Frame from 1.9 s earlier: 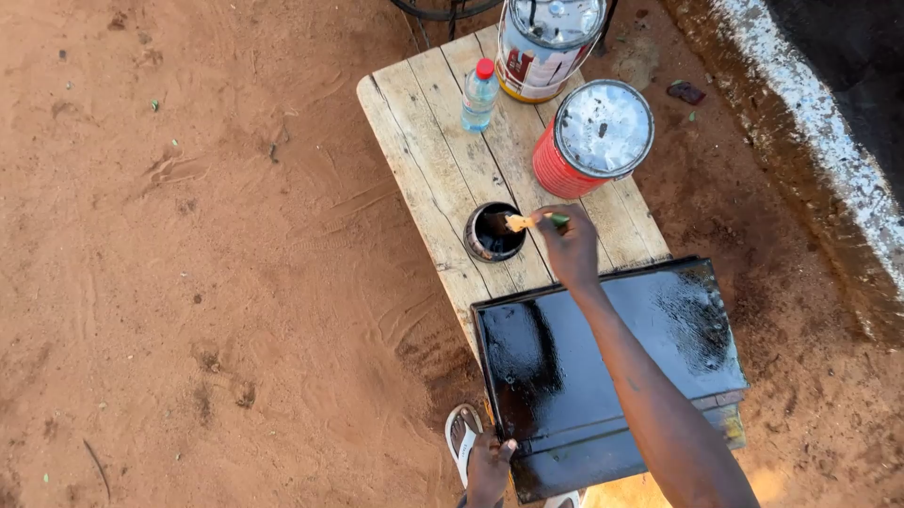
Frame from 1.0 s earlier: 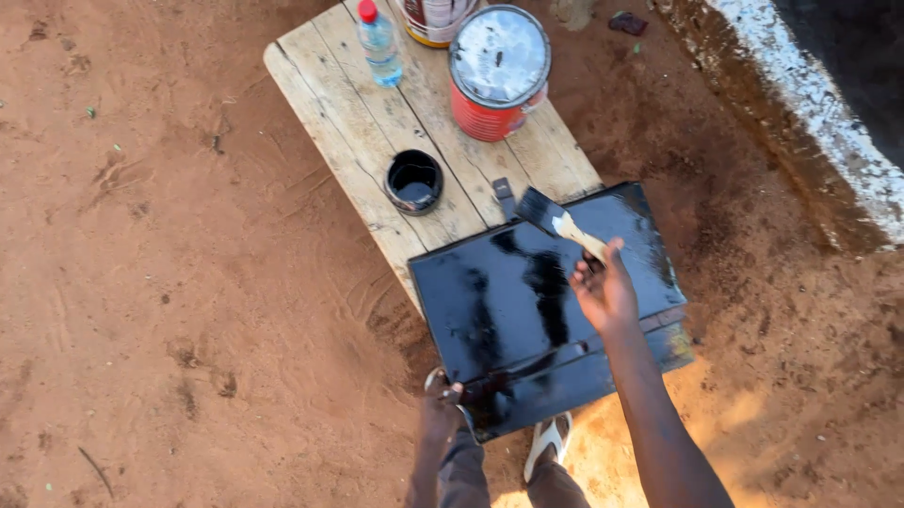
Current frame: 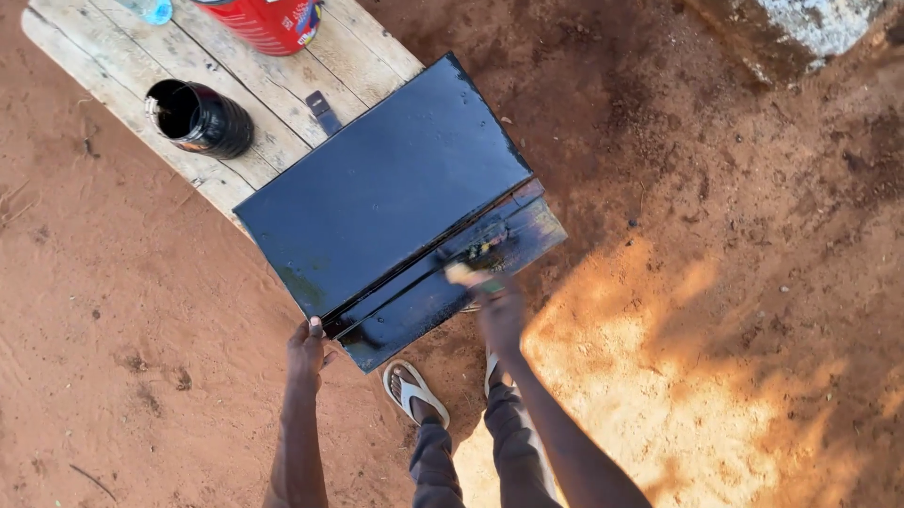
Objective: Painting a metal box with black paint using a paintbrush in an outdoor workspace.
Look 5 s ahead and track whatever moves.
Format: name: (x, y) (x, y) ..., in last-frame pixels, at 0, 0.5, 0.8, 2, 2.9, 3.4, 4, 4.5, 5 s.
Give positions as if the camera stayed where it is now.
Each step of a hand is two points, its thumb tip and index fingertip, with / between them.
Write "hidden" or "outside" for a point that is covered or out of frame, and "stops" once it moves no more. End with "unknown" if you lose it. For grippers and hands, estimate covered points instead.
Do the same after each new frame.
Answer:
paintbrush with a pale, green-tipped handle: (466, 275) (590, 184) (391, 301) (459, 285) (492, 274) (503, 268) (557, 268) (569, 254) (530, 273)
right hand: (474, 275)/(477, 273) (606, 187)/(606, 193) (380, 332)/(381, 321) (488, 282)/(469, 274) (500, 282)/(502, 272) (499, 297)/(497, 286) (573, 292)/(576, 283) (583, 265)/(577, 266) (538, 289)/(538, 277)

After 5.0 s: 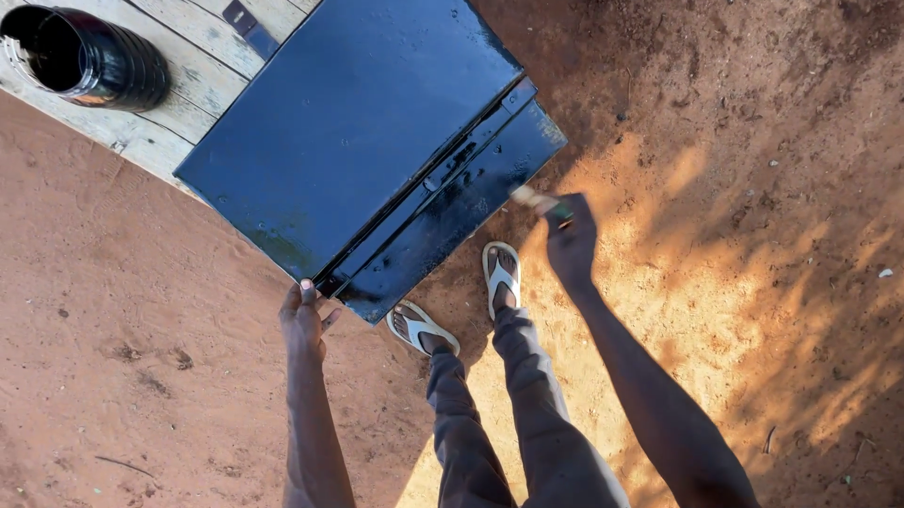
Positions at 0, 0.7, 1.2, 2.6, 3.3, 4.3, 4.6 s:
paintbrush with a pale, green-tipped handle: (528, 198) (501, 218) (527, 199) (544, 196) (583, 157) (577, 157) (568, 161)
right hand: (539, 214)/(538, 201) (512, 250)/(511, 234) (539, 228)/(542, 207) (555, 226)/(563, 217) (600, 171)/(600, 168) (610, 160)/(607, 157) (616, 151)/(613, 152)

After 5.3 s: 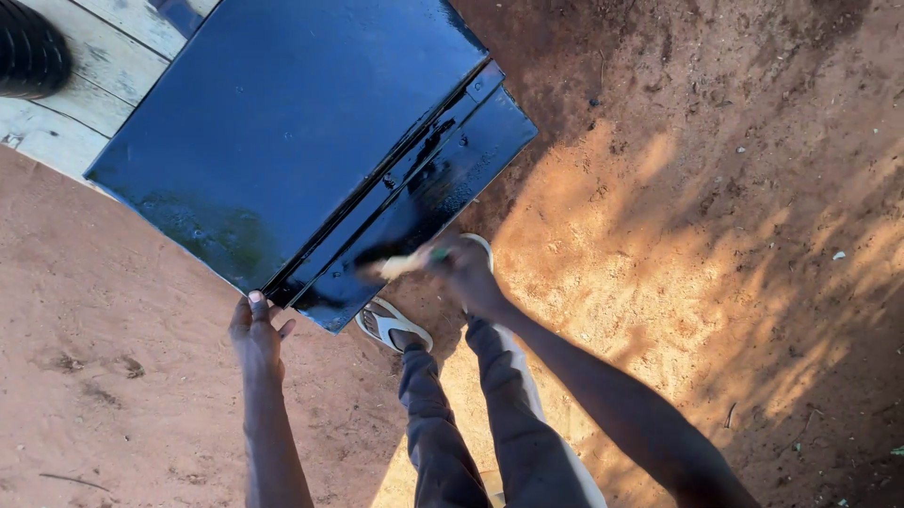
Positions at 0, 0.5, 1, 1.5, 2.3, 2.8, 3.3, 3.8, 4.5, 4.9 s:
paintbrush with a pale, green-tipped handle: (400, 264) (444, 188) (576, 87) (560, 70) (472, 121) (384, 260) (401, 236) (514, 126) (432, 184) (480, 128)
left hand: (255, 294)/(258, 287) (250, 295)/(260, 293) (250, 299)/(258, 294) (249, 301)/(256, 295) (248, 300)/(263, 294) (248, 299)/(260, 291) (245, 301)/(254, 291) (243, 301)/(242, 297) stops
right hand: (443, 247)/(437, 241) (461, 205)/(466, 185) (580, 115)/(583, 109) (590, 35)/(576, 44) (484, 126)/(476, 115) (404, 261)/(389, 238) (412, 246)/(402, 229) (505, 153)/(523, 132) (452, 191)/(451, 169) (498, 146)/(495, 123)

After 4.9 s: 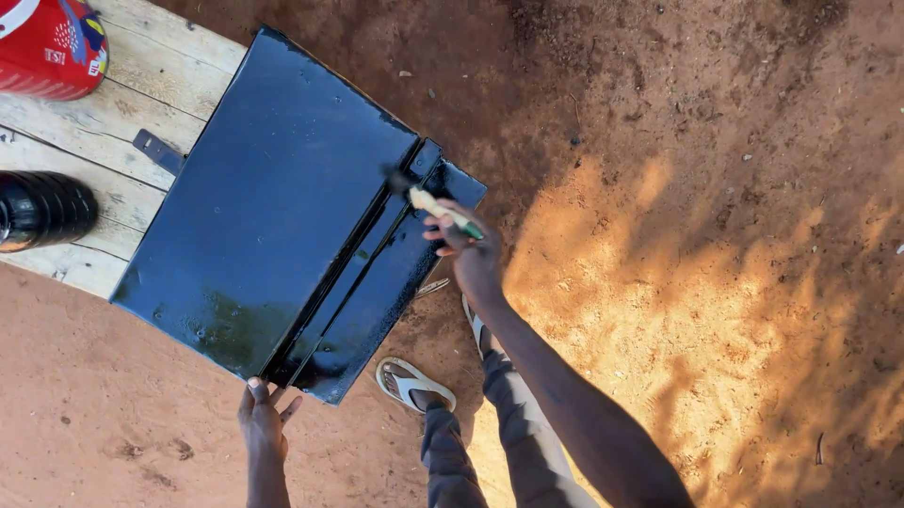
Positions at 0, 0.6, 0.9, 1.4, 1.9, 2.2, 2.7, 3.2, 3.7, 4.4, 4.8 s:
paintbrush with a pale, green-tipped handle: (428, 203) (514, 125) (371, 313) (455, 182) (491, 104) (515, 95) (334, 373) (382, 276) (464, 219) (406, 269) (301, 419)
right hand: (446, 216)/(443, 196) (498, 155)/(509, 133) (397, 321)/(381, 297) (465, 191)/(464, 165) (494, 112)/(491, 102) (522, 100)/(520, 86) (353, 362)/(350, 359) (391, 297)/(397, 267) (454, 252)/(468, 223) (413, 300)/(419, 270) (320, 428)/(311, 400)

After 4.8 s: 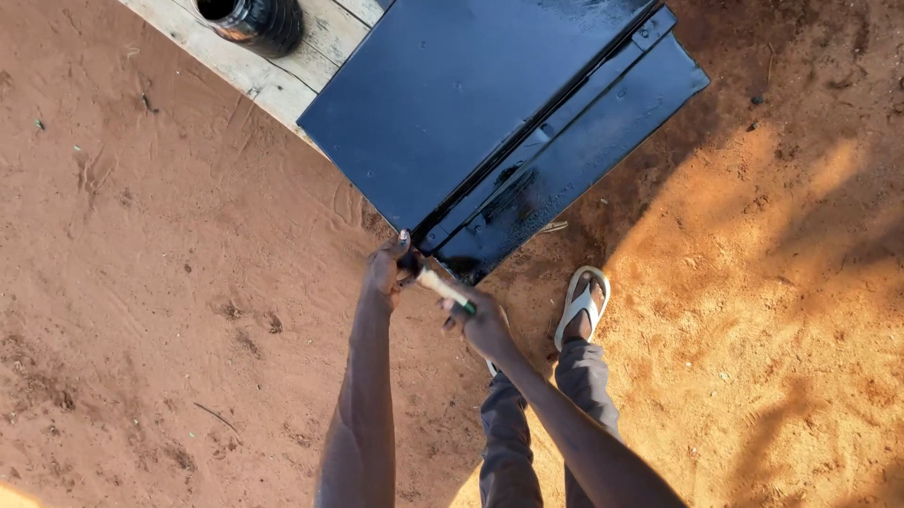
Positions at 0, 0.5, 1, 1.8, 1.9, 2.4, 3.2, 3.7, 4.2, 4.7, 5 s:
paintbrush with a pale, green-tipped handle: (435, 282) (573, 185) (529, 197) (552, 163) (486, 243) (705, 77) (704, 84) (482, 213) (622, 87) (509, 182) (731, 24)
right hand: (452, 296)/(448, 267) (561, 219)/(572, 195) (539, 218)/(544, 195) (575, 194)/(575, 164) (500, 255)/(498, 227) (685, 118)/(705, 94) (688, 122)/(703, 96) (500, 214)/(491, 203) (628, 98)/(631, 86) (528, 187)/(517, 173) (752, 40)/(750, 23)

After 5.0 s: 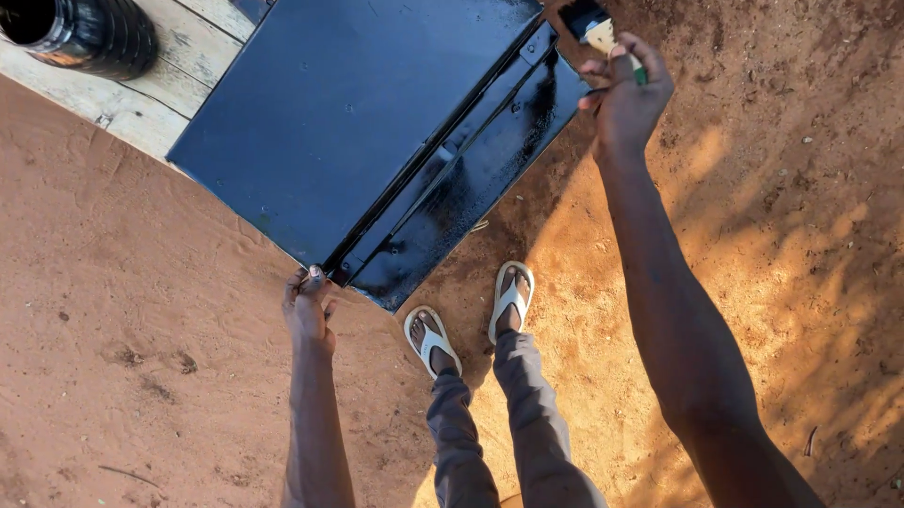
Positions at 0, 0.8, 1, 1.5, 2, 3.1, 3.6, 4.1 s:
paintbrush with a pale, green-tipped handle: (602, 38) (574, 44) (544, 69) (542, 47) (561, 136) (585, 155) (414, 330) (687, 95)
right hand: (621, 54)/(618, 37) (587, 57)/(583, 39) (570, 63)/(560, 54) (560, 50)/(560, 28) (591, 141)/(579, 132) (594, 174)/(593, 160) (423, 335)/(416, 324) (705, 127)/(705, 112)

